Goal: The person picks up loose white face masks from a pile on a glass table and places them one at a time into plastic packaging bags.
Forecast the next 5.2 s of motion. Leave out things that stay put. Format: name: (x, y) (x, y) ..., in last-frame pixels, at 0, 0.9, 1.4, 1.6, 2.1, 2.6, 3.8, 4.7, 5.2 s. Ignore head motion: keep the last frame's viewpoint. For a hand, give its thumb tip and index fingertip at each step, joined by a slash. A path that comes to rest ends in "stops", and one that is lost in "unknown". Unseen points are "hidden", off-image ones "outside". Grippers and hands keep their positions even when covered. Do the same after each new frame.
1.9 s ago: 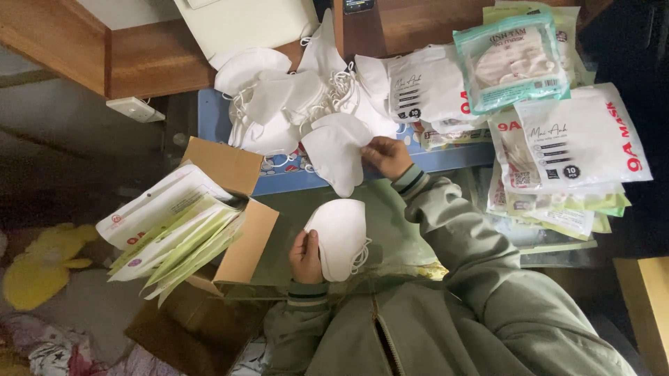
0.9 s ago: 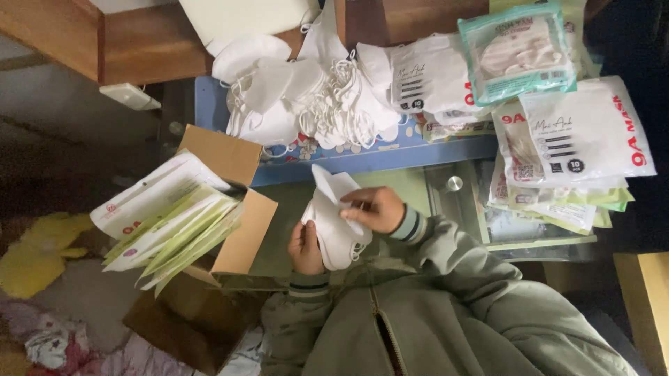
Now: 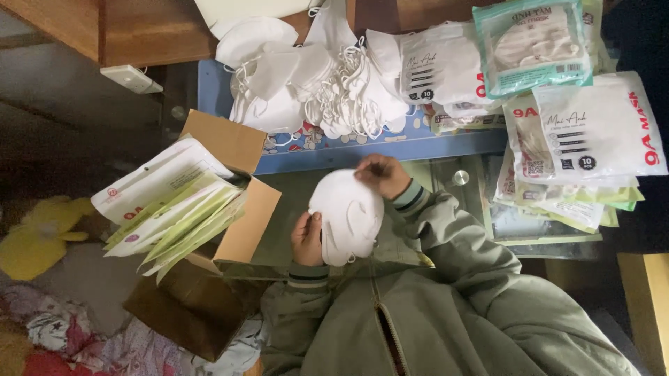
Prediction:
stack of white face masks: (334, 238) (338, 231) (334, 235) (341, 224) (340, 220) (342, 224) (340, 221) (344, 218) (338, 229)
white face mask: (331, 28) (331, 28) (331, 28) (331, 28) (331, 28) (331, 28) (331, 28) (324, 8) (355, 173)
left hand: (316, 215)/(317, 211) (315, 213)/(320, 209) (319, 211)/(322, 208) (316, 214)/(318, 212) (308, 212)/(317, 209) (323, 218)/(325, 208) (318, 213)/(321, 203) (324, 211)/(328, 203) (312, 206)/(321, 199)
right hand: (353, 174)/(354, 169) (357, 179)/(361, 179) (371, 161)/(371, 160) (357, 179)/(360, 177) (359, 186)/(361, 181) (332, 164)/(328, 155) (289, 112)/(267, 96) (342, 31)/(336, 28) (367, 140)/(367, 147)

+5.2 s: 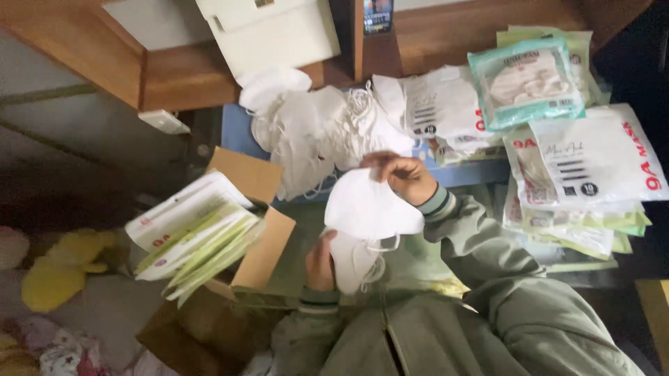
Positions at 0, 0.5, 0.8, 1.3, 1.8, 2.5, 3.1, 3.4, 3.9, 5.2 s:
stack of white face masks: (352, 261) (352, 252) (352, 243) (349, 259) (351, 255) (351, 252) (353, 252) (350, 249) (350, 241) (357, 255)
white face mask: (369, 207) (384, 221) (350, 249) (350, 257) hidden hidden hidden hidden hidden hidden
white face mask: hidden hidden hidden hidden hidden (350, 195) (351, 196) (375, 184) (353, 234) (357, 253)
left hand: (327, 239)/(336, 231) (321, 238)/(335, 233) (321, 247)/(334, 246) (329, 241)/(337, 244) (328, 243)/(335, 241) (327, 241)/(332, 237) (330, 241)/(332, 238) (326, 241)/(328, 239) (326, 237)/(334, 234) (330, 241)/(325, 228)
right hand: (379, 176)/(379, 182) (383, 208)/(378, 207) (338, 247)/(323, 237) (343, 238)/(340, 215) (334, 199)/(328, 192) (383, 201)/(377, 198) (368, 209)/(376, 178) (400, 187)/(399, 180) (352, 265)/(347, 254) (374, 253)/(364, 227)

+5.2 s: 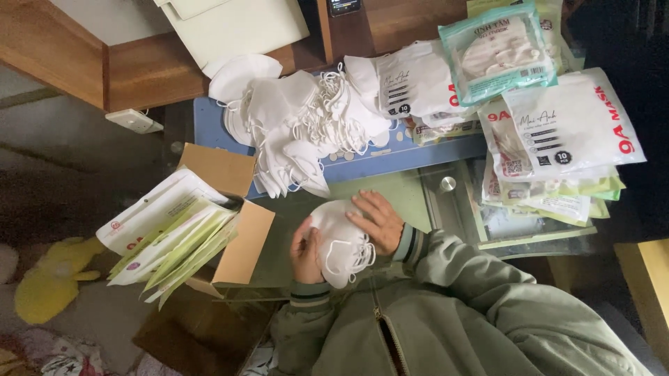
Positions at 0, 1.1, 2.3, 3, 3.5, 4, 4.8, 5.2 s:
stack of white face masks: (339, 241) (340, 250) (342, 249) (336, 227) (343, 235) (347, 237) (334, 228) (331, 226)
left hand: (312, 229)/(307, 217) (334, 234)/(333, 227) (343, 226)/(329, 212) (356, 228)/(333, 205) (328, 233)/(289, 221) (349, 230)/(303, 219) (328, 224)/(337, 215) (324, 223)/(334, 215)
right hand: (354, 238)/(342, 213) (348, 236)/(350, 224) (354, 235)/(353, 224) (354, 228)/(354, 213) (359, 235)/(359, 222) (360, 236)/(360, 224) (368, 233)/(355, 219) (367, 228)/(355, 216)

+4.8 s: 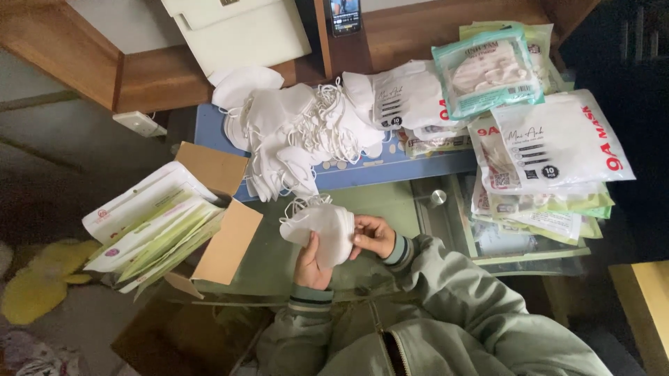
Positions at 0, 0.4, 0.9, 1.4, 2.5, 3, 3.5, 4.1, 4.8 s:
right hand: (353, 239)/(342, 225) (353, 235)/(342, 223) (352, 235)/(341, 225) (348, 231)/(348, 205) (350, 231)/(343, 222) (350, 226)/(343, 224) (351, 227)/(343, 220) (348, 229)/(351, 198) (348, 230)/(344, 220)

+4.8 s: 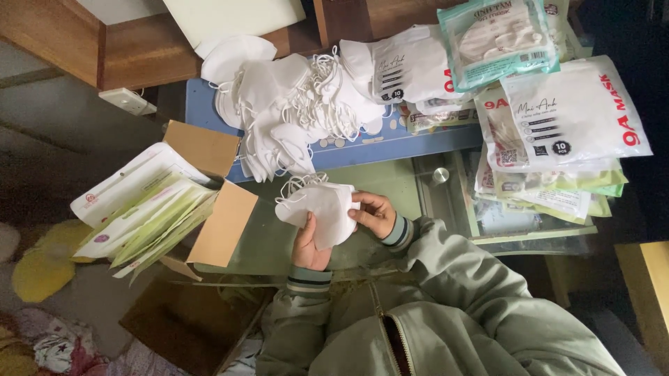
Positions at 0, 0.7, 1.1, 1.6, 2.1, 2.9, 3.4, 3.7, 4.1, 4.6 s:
stack of white face masks: (317, 213) (315, 213) (316, 212) (318, 214) (319, 213) (319, 212) (319, 214) (322, 214) (331, 214) (333, 210)
left hand: (311, 206)/(320, 195) (309, 207)/(318, 198) (310, 205)/(320, 195) (311, 207)/(319, 196) (311, 206)/(320, 197) (310, 208)/(319, 197) (312, 210)/(320, 196) (324, 216)/(318, 200) (339, 229)/(326, 207) (250, 248)/(247, 241)
right hand: (348, 212)/(343, 201) (350, 206)/(344, 197) (349, 209)/(343, 198) (347, 213)/(341, 198) (346, 210)/(344, 187) (345, 213)/(347, 182) (350, 212)/(345, 197) (349, 210)/(356, 170) (350, 208)/(354, 175) (347, 211)/(349, 193)

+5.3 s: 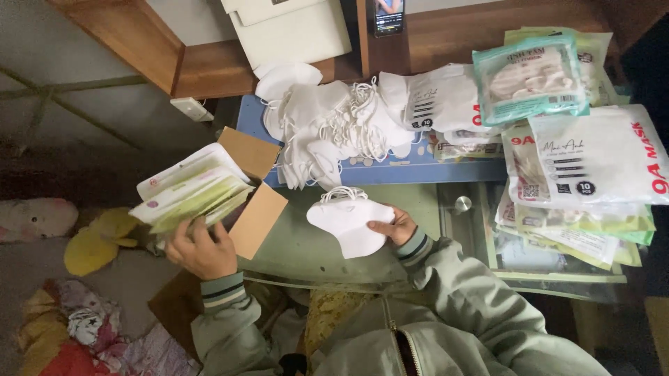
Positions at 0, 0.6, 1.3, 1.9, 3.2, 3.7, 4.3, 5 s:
stack of white face masks: (351, 223) (349, 224) (380, 189) (386, 187) (360, 242) (403, 222) (408, 213) (407, 210)
green plastic packaging bag: hidden hidden (280, 218) (324, 243) (309, 243) (319, 245) (324, 248) (327, 244)
left hand: (212, 217)/(202, 218) (224, 218)/(215, 216) (270, 254)/(264, 251) (359, 255)/(364, 242) (353, 241)/(346, 236) (344, 237)/(345, 232) (342, 242)/(339, 228) (318, 239)/(322, 223)
right hand: (362, 224)/(367, 209) (362, 225)/(367, 211) (392, 201)/(400, 189) (397, 196)/(407, 188) (375, 235)/(371, 218) (422, 219)/(426, 199) (353, 264)/(353, 264) (426, 211)/(451, 186)

